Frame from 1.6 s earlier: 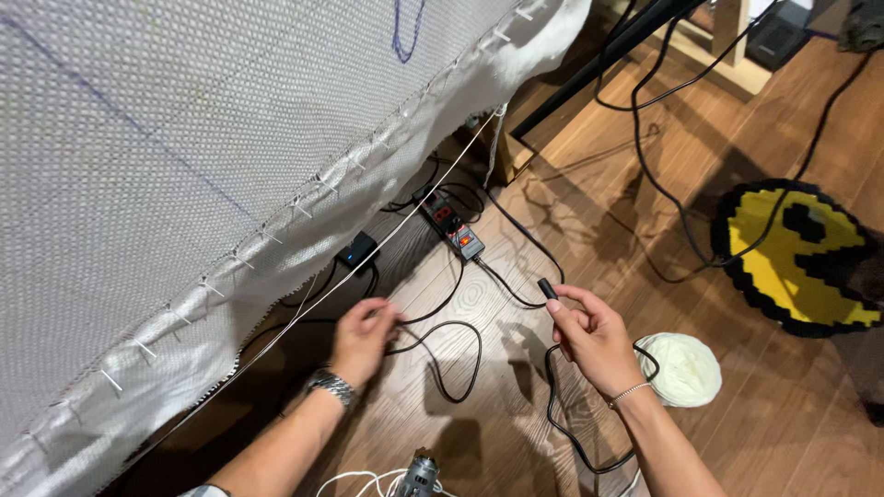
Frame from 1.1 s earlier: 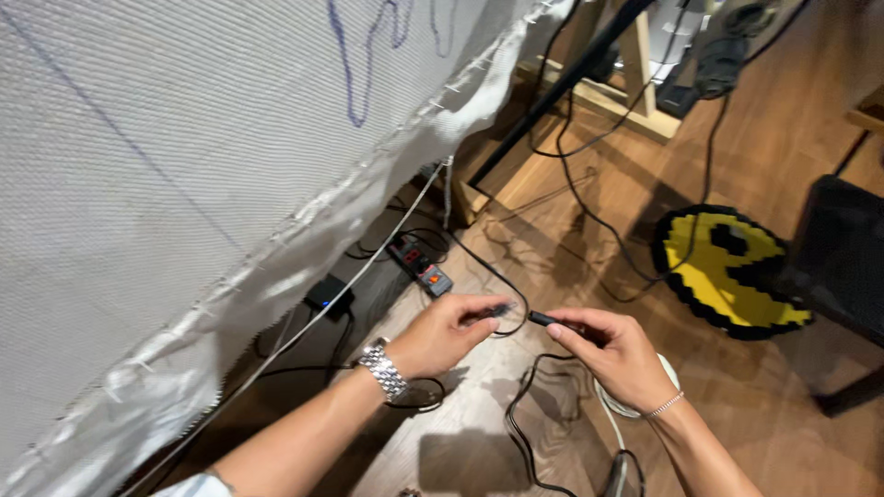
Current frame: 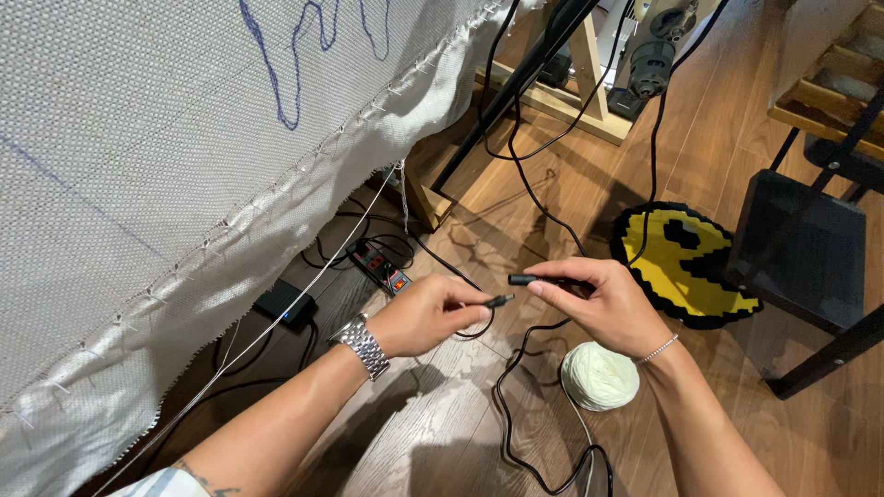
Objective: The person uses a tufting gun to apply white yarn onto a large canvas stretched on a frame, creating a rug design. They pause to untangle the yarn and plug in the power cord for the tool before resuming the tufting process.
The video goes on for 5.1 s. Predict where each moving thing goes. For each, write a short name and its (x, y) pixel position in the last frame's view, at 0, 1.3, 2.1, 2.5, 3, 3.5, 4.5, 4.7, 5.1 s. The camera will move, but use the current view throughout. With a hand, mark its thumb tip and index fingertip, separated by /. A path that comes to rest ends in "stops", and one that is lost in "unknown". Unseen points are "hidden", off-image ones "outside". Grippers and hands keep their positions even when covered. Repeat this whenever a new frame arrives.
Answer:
black tufting gun power cord: (499, 391) (473, 407) (477, 423) (480, 430) (478, 429) (475, 427) (494, 439) stops
black power adapter cable: (486, 306) (485, 321) (474, 327) (463, 335) (459, 336) (470, 337) (474, 347) stops
left hand: (485, 313)/(495, 303) (486, 333)/(485, 323) (473, 337)/(475, 325) (462, 347)/(464, 344) (461, 350)/(467, 341) (472, 351)/(472, 337) (476, 354)/(474, 353) stops
right hand: (536, 291)/(529, 278) (524, 321)/(515, 330) (507, 331)/(505, 343) (496, 348)/(497, 342) (497, 351)/(491, 334) (503, 344)/(498, 346) (510, 351)/(506, 357) (511, 351)/(511, 362) (510, 350)/(520, 372)

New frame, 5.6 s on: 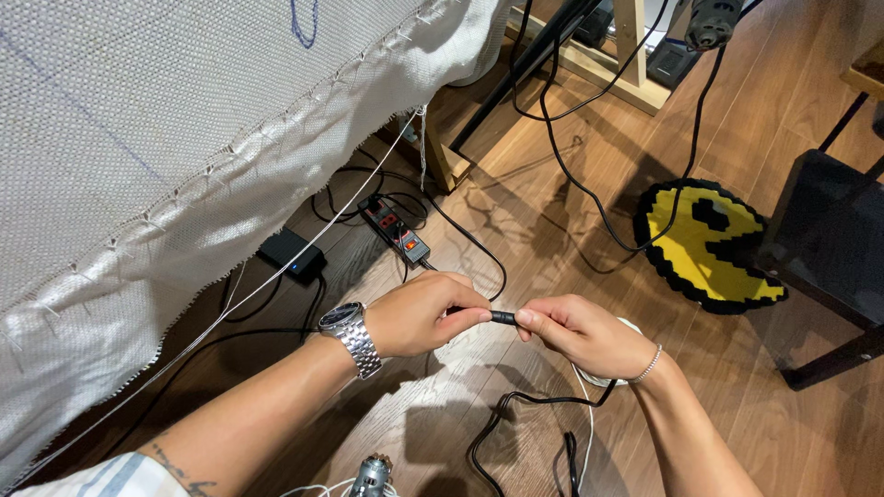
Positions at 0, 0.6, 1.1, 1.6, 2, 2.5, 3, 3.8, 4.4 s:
tufting gun with red handle: (372, 478) (372, 478) (372, 478) (372, 478) outside outside (502, 409) (839, 217) hidden
black tufting gun power cord: (497, 407) (491, 406) (472, 412) (487, 452) hidden hidden hidden hidden hidden
left hand: (484, 320)/(483, 317) (464, 317)/(469, 303) (416, 307)/(421, 270) (246, 480)/(265, 464) outside outside unknown
right hand: (520, 318)/(526, 344) (508, 316)/(502, 309) (481, 295)/(477, 277) (492, 340)/(492, 321) (527, 366)/(528, 332) (676, 449)/(672, 419) unknown

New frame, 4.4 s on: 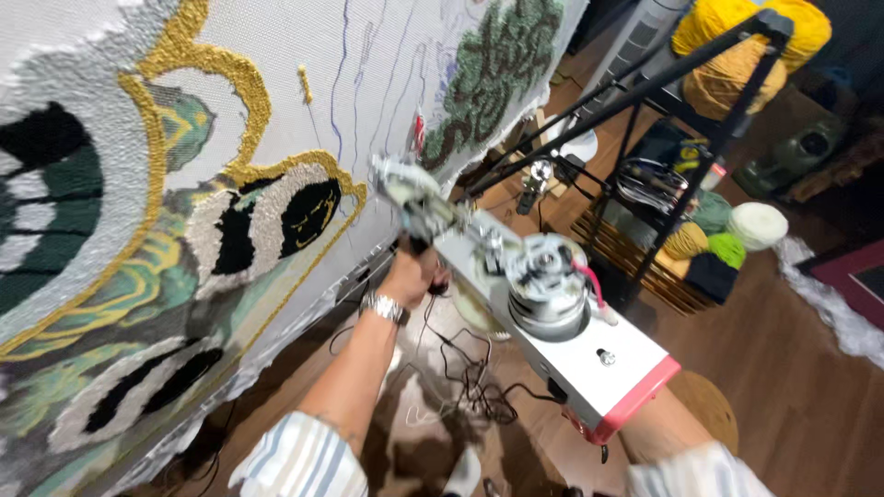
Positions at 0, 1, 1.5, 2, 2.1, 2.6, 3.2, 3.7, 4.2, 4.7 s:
tufting gun with red handle: (532, 297) outside outside outside outside outside outside outside outside (184, 353)
left hand: (443, 248)/(441, 243) outside outside outside outside outside outside outside outside outside
right hand: (526, 318)/(518, 300) outside unknown

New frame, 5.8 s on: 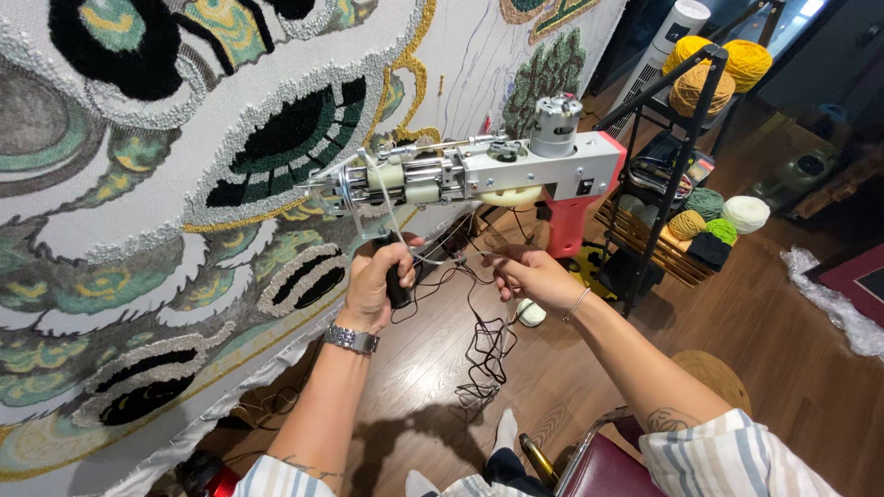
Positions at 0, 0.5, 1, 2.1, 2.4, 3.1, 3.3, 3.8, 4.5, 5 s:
tufting gun with red handle: (477, 173) (424, 139) (324, 99) (372, 76) (252, 85) (190, 62) (187, 68) (189, 70) (186, 102) (160, 181)
black tufting gun power cord: (486, 352) (486, 352) (486, 352) (486, 352) (530, 230) (530, 141) (530, 140) (521, 127) (484, 254) (429, 254)
left hand: (403, 245)/(411, 252) (359, 208)/(352, 209) (269, 190)/(266, 206) (302, 170)/(298, 197) (197, 186)/(193, 225) (138, 204)/(139, 248) (129, 205)/(131, 250) (133, 208)/(131, 251) (47, 284)/(64, 328) (58, 372)/(79, 405)
right hand: (494, 259)/(483, 267) (600, 334)/(609, 327) (854, 334)/(859, 347) (489, 267)/(500, 266) (545, 253)/(554, 262) (572, 79)/(549, 114) (584, 73)/(558, 107) (578, 49)/(551, 77) (484, 196)/(488, 217) (413, 138)/(390, 159)

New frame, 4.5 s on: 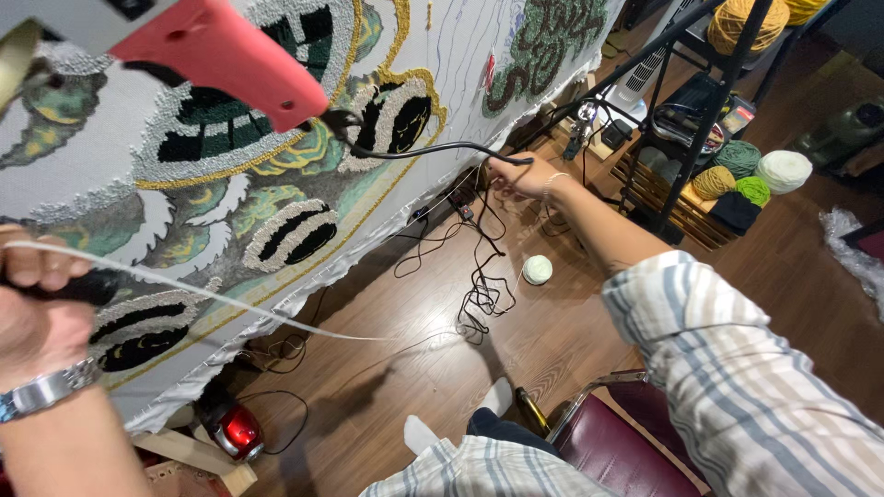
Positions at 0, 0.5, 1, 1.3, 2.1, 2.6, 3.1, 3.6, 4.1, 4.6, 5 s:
tufting gun with red handle: (138, 34) (135, 125) (272, 151) (361, 139) (456, 59) (395, 119) (459, 145) (482, 201) (468, 235) (473, 239) (475, 242)
black tufting gun power cord: (486, 221) (436, 210) (502, 227) (521, 235) (469, 306) stops
left hand: outside/(17, 290) (22, 333)/(47, 366) (213, 302)/(218, 330) (297, 269)/(303, 289) (389, 155)/(380, 148) (329, 188)/(313, 172) (422, 189)/(414, 190) (465, 230)/(458, 232) (453, 258)/(449, 258) stops
right hand: (488, 158)/(491, 181) (408, 87)/(383, 112) (484, 187)/(481, 182) (510, 193)/(505, 193) (480, 257)/(485, 270) (550, 292)/(554, 280) (559, 233)/(560, 231) (552, 235)/(551, 234) (515, 297)/(518, 295) (516, 303)/(519, 301) (521, 286)/(537, 275)

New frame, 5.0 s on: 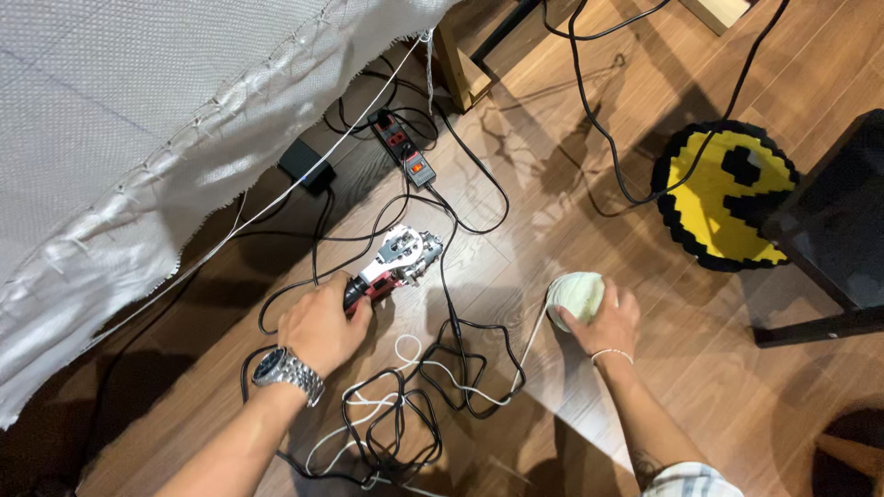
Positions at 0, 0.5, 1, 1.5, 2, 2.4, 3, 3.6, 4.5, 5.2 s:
tufting gun with red handle: (398, 262) (369, 279) stops
white yarn ball: (575, 300) (581, 295) (863, 211) hidden hidden hidden hidden hidden hidden hidden
left hand: (366, 301)/(349, 295) (374, 326)/(343, 268) (482, 319)/(451, 238) unknown
right hand: (559, 312)/(602, 280) (562, 302)/(609, 273) (781, 233)/(803, 172) unknown

